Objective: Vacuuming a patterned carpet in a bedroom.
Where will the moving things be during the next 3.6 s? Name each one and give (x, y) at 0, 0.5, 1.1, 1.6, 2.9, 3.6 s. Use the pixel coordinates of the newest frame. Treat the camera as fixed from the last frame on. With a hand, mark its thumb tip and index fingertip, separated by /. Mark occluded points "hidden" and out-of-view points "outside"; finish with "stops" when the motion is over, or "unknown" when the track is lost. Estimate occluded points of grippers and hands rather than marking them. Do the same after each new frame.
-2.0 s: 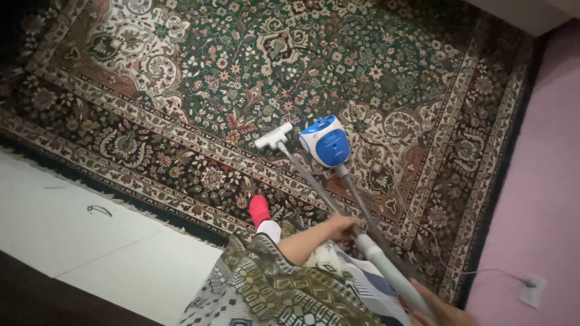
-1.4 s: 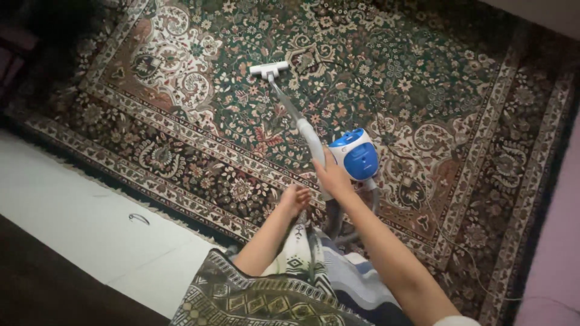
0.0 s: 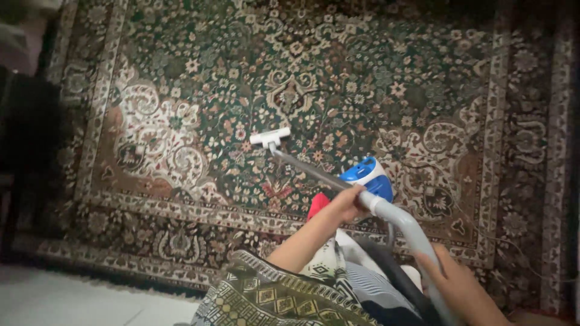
vacuum wand with white floor nozzle and grey hose: (349, 190) (340, 196) (267, 139) (297, 177) (282, 119) (290, 190)
left hand: (366, 187)/(371, 192) (364, 200)/(367, 202) (286, 143)/(286, 147) (311, 187)/(309, 193) (298, 120)/(299, 122) (305, 216)/(305, 220)

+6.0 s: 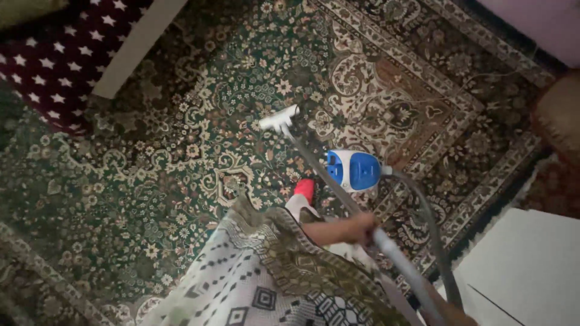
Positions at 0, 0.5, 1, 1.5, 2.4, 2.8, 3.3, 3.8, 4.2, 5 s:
vacuum wand with white floor nozzle and grey hose: (358, 214) (347, 202) (381, 238) (366, 202) (332, 177) (357, 190) (290, 168) (135, 100) (153, 114) (241, 192)
left hand: (371, 243)/(375, 239) (355, 190)/(358, 198) (399, 244)/(398, 252) (388, 209)/(393, 216) (315, 169)/(337, 161) (347, 174)/(361, 180) (292, 155)/(304, 154) (198, 176)/(203, 174) (218, 188)/(221, 185) (259, 177)/(262, 175)
right hand: (425, 324)/(423, 293) (393, 286)/(396, 255) unknown

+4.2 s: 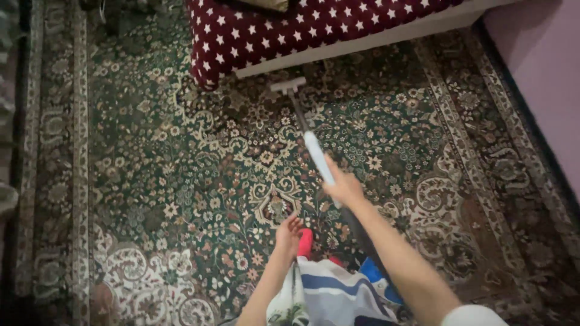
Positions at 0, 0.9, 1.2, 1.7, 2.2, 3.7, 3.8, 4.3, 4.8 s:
vacuum wand with white floor nozzle and grey hose: (309, 137) (319, 240) (247, 219) (232, 220) (233, 208) (232, 194) (250, 196) (283, 195) (190, 184)
blue and white vacuum canister: (381, 279) (381, 279) (381, 279) (381, 279) (381, 279) (365, 239) stops
left hand: (290, 217)/(294, 216) (329, 232)/(332, 232) (259, 219)/(264, 215) (239, 215)/(241, 219) (233, 199)/(236, 203) (229, 181)/(236, 188) (249, 189)/(253, 194) (295, 199)/(300, 200) (217, 191)/(225, 186)
right hand: (323, 187)/(327, 156) (401, 310)/(376, 278) (305, 271)/(279, 251) (388, 300)/(398, 297) (420, 273)/(405, 278) (363, 185)/(368, 179) (348, 184)/(349, 178) (348, 223)/(323, 204) (229, 203)/(211, 189)

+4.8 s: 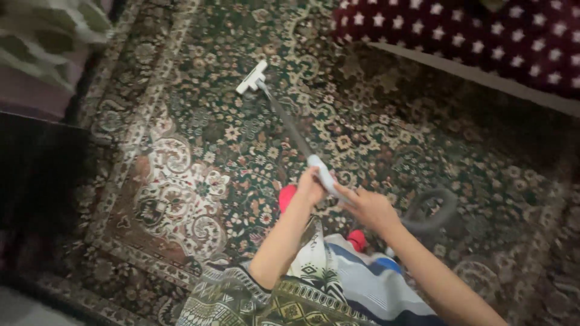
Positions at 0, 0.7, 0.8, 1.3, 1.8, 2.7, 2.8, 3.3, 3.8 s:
vacuum wand with white floor nozzle and grey hose: (306, 152) (313, 212) (338, 241) (356, 260) (188, 228) (249, 308) (270, 315) (238, 309) (61, 263)
left hand: (318, 168)/(326, 168) (321, 208)/(336, 212) (351, 225)/(359, 229) (376, 252)/(372, 253) (206, 212)/(207, 217) (269, 264)/(268, 265) (289, 276)/(291, 280) (254, 274)/(255, 274) (140, 256)/(144, 260)
right hand: (343, 206)/(336, 183) (386, 293)/(357, 255) outside/(399, 295) outside (242, 278)/(210, 264) outside outside outside (119, 290)/(117, 270)

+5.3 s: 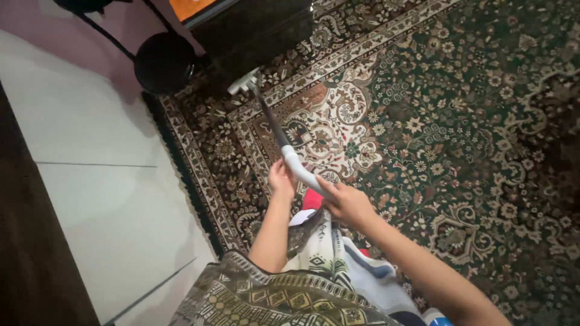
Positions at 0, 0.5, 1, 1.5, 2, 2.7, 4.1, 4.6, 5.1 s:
vacuum wand with white floor nozzle and grey hose: (285, 148) (335, 187) (441, 320) (437, 276) (474, 115) (457, 147) outside (478, 94) (480, 226)
left hand: (277, 163)/(286, 160) (343, 181)/(344, 181) (454, 324)/(452, 325) (434, 271)/(431, 274) (452, 117)/(458, 130) (447, 153)/(442, 160) (388, 5)/(386, 9) (466, 106)/(461, 114) (495, 230)/(486, 231)
right hand: (326, 207)/(319, 179) (407, 278)/(392, 237) outside outside (470, 177)/(497, 156) (502, 247)/(514, 205) (442, 18)/outside (555, 169)/(571, 135) outside

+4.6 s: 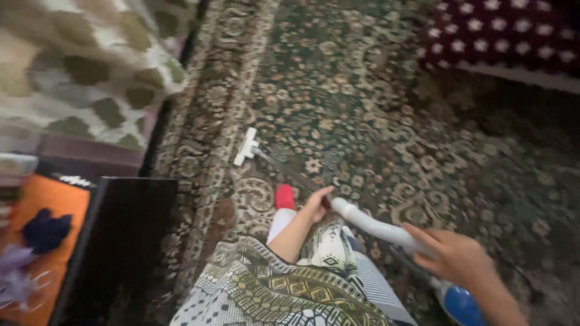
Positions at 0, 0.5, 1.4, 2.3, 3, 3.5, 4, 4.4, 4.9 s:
vacuum wand with white floor nozzle and grey hose: (326, 197) (425, 266) (341, 84) (463, 273) (509, 86) (476, 71) (433, 180) (438, 156) (436, 57)
left hand: (331, 187)/(334, 192) (436, 261)/(432, 266) (325, 105)/(343, 106) (480, 287)/(475, 290) (423, 122)/(428, 131) (411, 122)/(417, 128) (422, 183)/(422, 183) (426, 167)/(428, 169) (425, 86)/(423, 88)
right hand: (419, 261)/(404, 224) outside (378, 134)/(381, 106) outside (505, 154)/(530, 132) (465, 138)/(486, 109) (458, 267)/(473, 239) (439, 224)/(447, 200) (410, 112)/(436, 101)

